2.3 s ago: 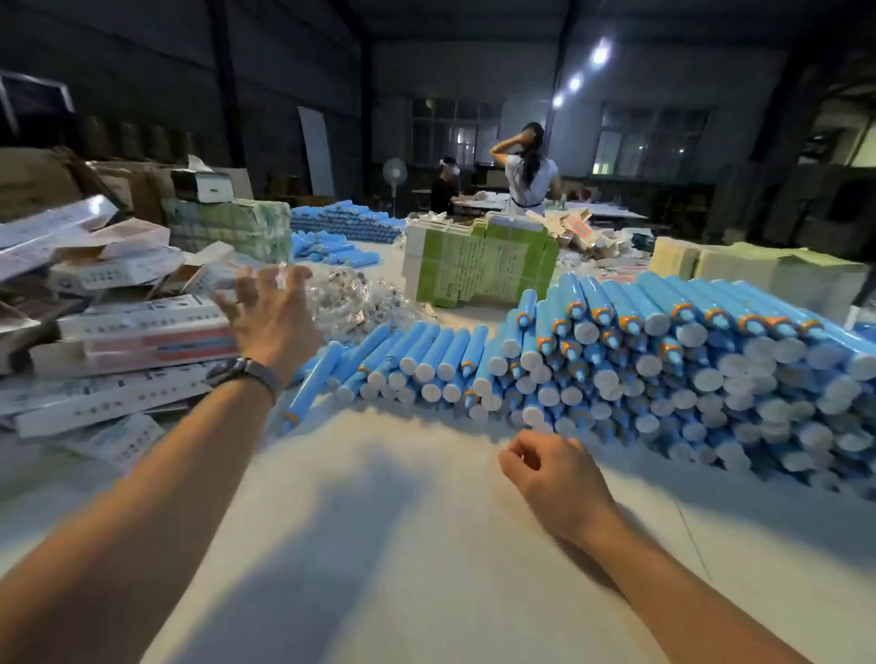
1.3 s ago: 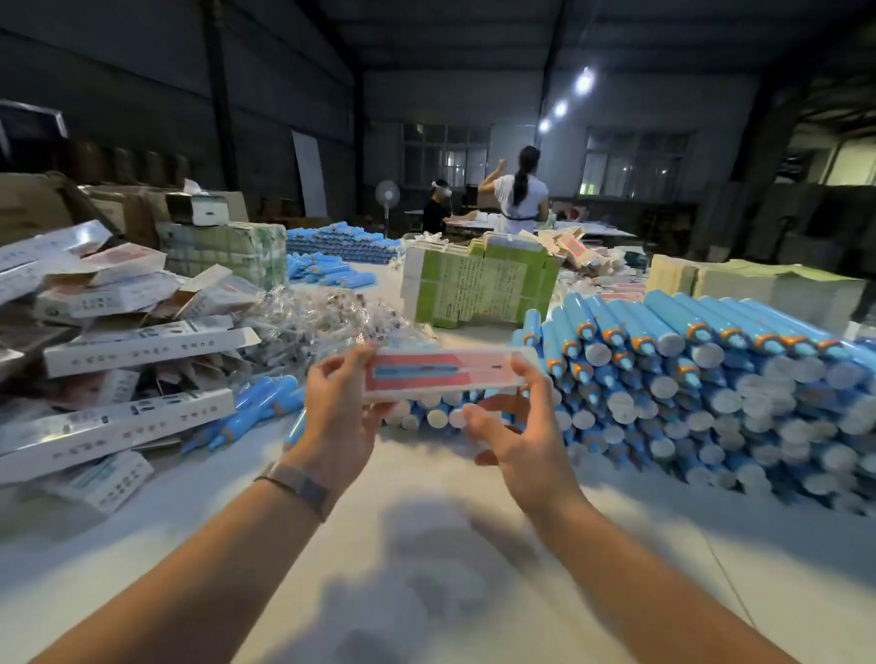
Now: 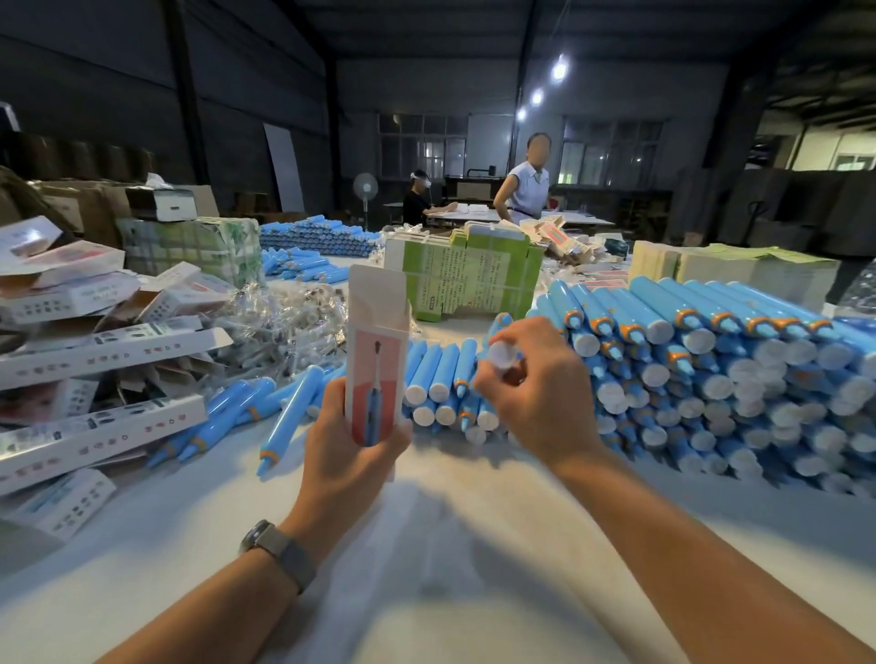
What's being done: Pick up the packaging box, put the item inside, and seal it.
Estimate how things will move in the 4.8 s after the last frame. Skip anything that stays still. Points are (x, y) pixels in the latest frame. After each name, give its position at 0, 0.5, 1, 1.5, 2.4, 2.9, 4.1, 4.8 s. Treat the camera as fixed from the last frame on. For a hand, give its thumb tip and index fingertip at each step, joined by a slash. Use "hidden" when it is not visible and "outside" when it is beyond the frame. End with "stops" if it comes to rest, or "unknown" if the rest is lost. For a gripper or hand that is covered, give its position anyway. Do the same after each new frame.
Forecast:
pink and white toothbrush box: (375, 372) (400, 376) (424, 386) (408, 382) (277, 352) (289, 355) (405, 375) (465, 422)
blue electric toothbrush handle: (501, 350) (513, 312) (519, 282) (458, 317) hidden hidden hidden hidden
left hand: (409, 422)/(381, 395) (414, 432)/(387, 397) (418, 451)/(394, 411) (412, 441)/(384, 405) (311, 377)/(266, 377) (320, 376)/(272, 376) (425, 422)/(387, 398) (457, 343)/(458, 308)
right hand: (482, 363)/(489, 350) (495, 329)/(482, 313) (477, 312)/(533, 244) (436, 340)/(468, 279) (335, 360)/(330, 353) (326, 272)/(320, 279) (427, 327)/(435, 330) (473, 359)/(513, 313)

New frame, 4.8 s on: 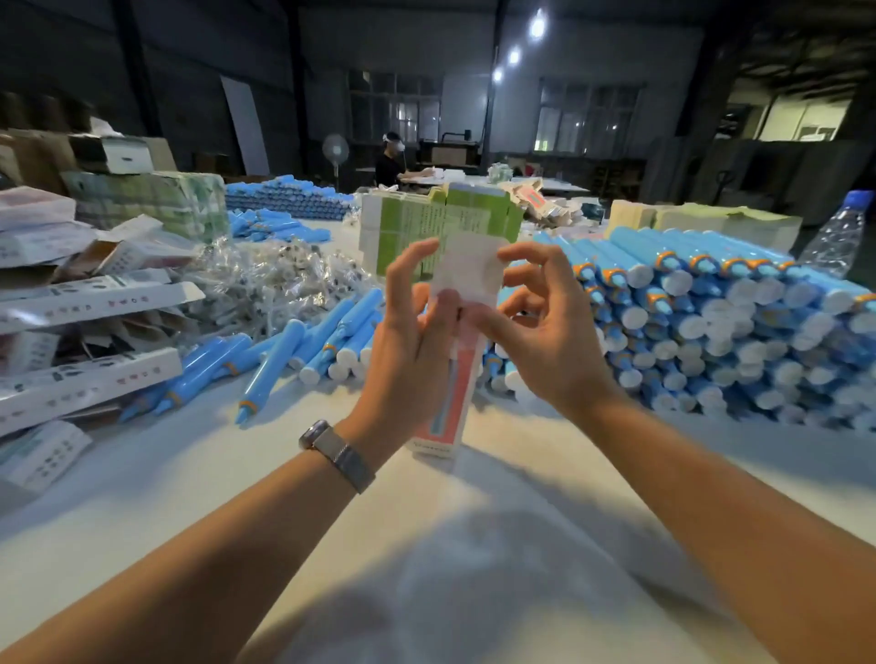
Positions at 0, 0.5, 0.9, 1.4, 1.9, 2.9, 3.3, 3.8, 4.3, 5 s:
pink and white toothbrush box: (453, 367) (452, 382) (444, 402) (442, 413) (446, 427) (463, 419) (463, 423) (478, 429) (465, 422) (462, 409)
left hand: (445, 287)/(446, 249) (444, 321)/(446, 306) (447, 337)/(445, 334) (431, 359)/(432, 353) (429, 359)/(441, 348) (418, 333)/(429, 343) (419, 328)/(432, 349) (421, 344)/(448, 338) (427, 344)/(417, 329) (504, 418)/(439, 345)
right hand: (462, 302)/(502, 254) (472, 329)/(487, 297) (469, 348)/(479, 341) (455, 368)/(477, 344) (454, 377)/(459, 343) (459, 339)/(447, 336) (456, 345)/(444, 336) (479, 364)/(462, 352) (460, 349)/(453, 348) (488, 362)/(447, 357)

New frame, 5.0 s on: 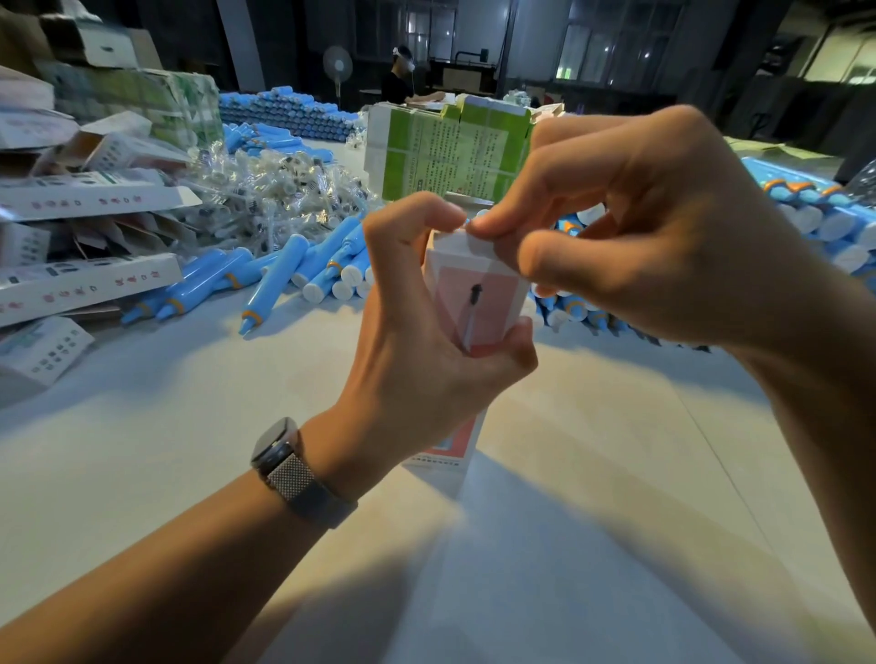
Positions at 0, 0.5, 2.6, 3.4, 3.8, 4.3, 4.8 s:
pink and white toothbrush box: (465, 335) (459, 342) outside hidden hidden hidden hidden
pink and white toothbrush box: (92, 199) (92, 199) hidden (90, 181) (280, 127) (431, 237) (374, 253)
blue electric toothbrush handle: hidden hidden hidden hidden hidden (470, 211) (475, 249)
left hand: (521, 314)/(460, 224) (502, 291)/(428, 233) unknown
right hand: (513, 246)/(470, 236) (474, 257)/(474, 226) unknown

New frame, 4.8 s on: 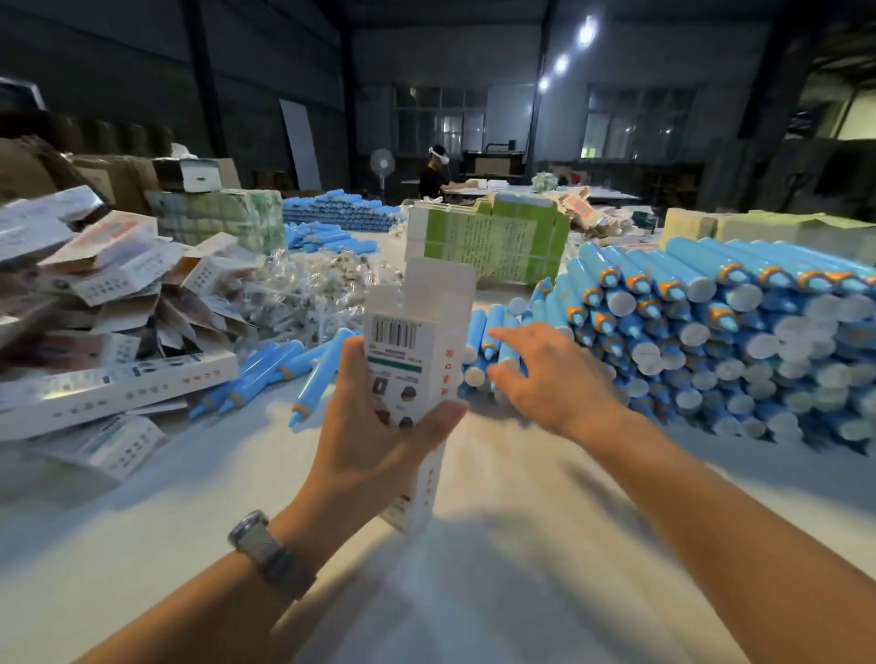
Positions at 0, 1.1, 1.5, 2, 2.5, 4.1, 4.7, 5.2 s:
pink and white toothbrush box: (413, 397) (402, 372) (403, 376) (412, 378) (413, 379) hidden (356, 326) (383, 357)
blue electric toothbrush handle: (509, 342) (494, 346) (521, 222) (482, 250) (449, 309) hidden hidden hidden
left hand: (463, 410)/(406, 361) (431, 409)/(388, 330) (431, 408)/(388, 316) (423, 376)/(409, 320) (410, 376)/(410, 348) unknown
right hand: (492, 365)/(490, 332) (480, 358)/(472, 347) (509, 228)/(554, 159) (450, 297)/(510, 159) (461, 288)/(476, 254) unknown

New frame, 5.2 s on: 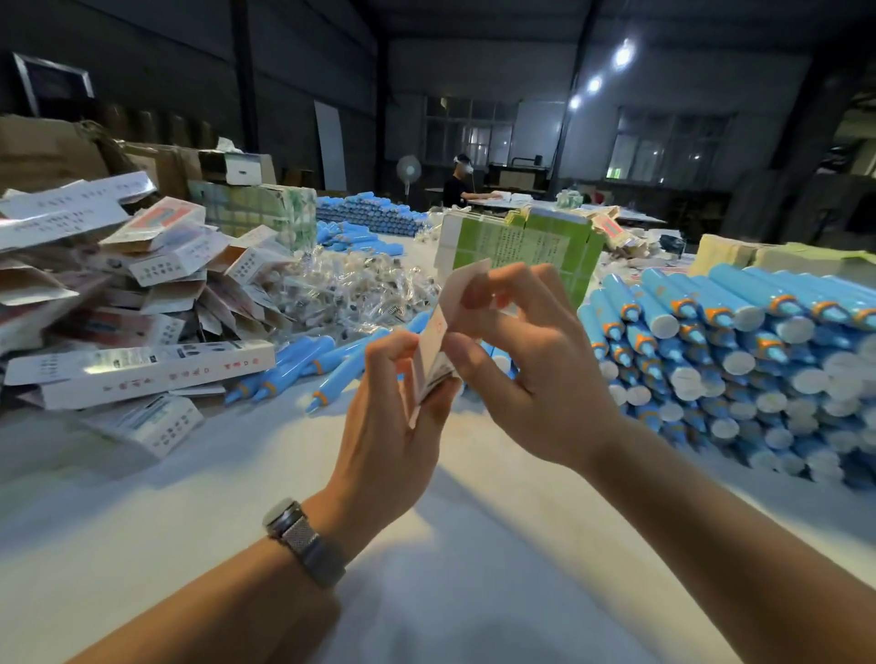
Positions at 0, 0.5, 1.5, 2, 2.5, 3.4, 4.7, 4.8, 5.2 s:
pink and white toothbrush box: (435, 359) (451, 412) (469, 449) (474, 453) (490, 462) (493, 460) (500, 456) stops
left hand: (452, 381)/(424, 347) (473, 378)/(431, 328) (480, 401)/(463, 347) (490, 390)/(434, 306) (510, 413)/(482, 350) (546, 446)/(492, 327) (543, 461)/(501, 328) (538, 457)/(500, 332) (540, 463)/(507, 334)
right hand: (457, 329)/(447, 329) (470, 335)/(488, 284) (496, 372)/(499, 340) (501, 365)/(490, 347) (495, 386)/(497, 362) (493, 373)/(492, 364) (502, 372)/(515, 382) (523, 375)/(504, 370) (530, 393)/(535, 378)

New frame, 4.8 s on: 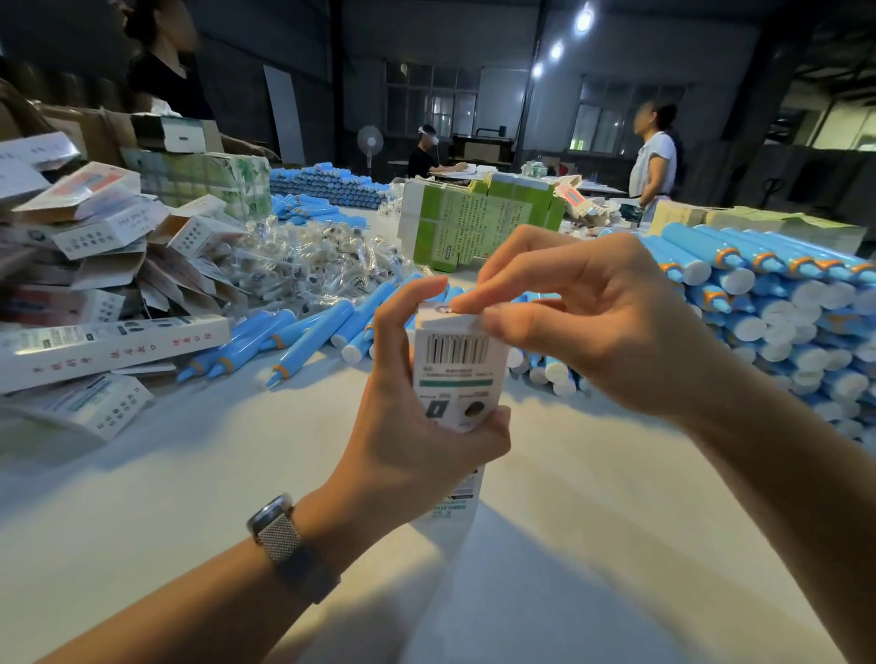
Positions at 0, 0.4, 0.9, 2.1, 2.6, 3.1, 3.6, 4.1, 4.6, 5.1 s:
pink and white toothbrush box: (457, 408) (462, 409) (447, 405) (534, 369) outside outside hidden hidden hidden hidden
pink and white toothbrush box: (112, 352) (112, 352) (112, 352) (112, 352) (112, 352) (112, 352) (112, 352) (129, 318) (340, 254) (396, 302)
left hand: (497, 410)/(455, 285) (500, 416)/(461, 286) (487, 408)/(443, 286) (399, 400)/(430, 267) unknown
right hand: (477, 325)/(458, 321) (484, 341)/(488, 327) (463, 331)/(468, 323) (508, 317)/(501, 239) unknown

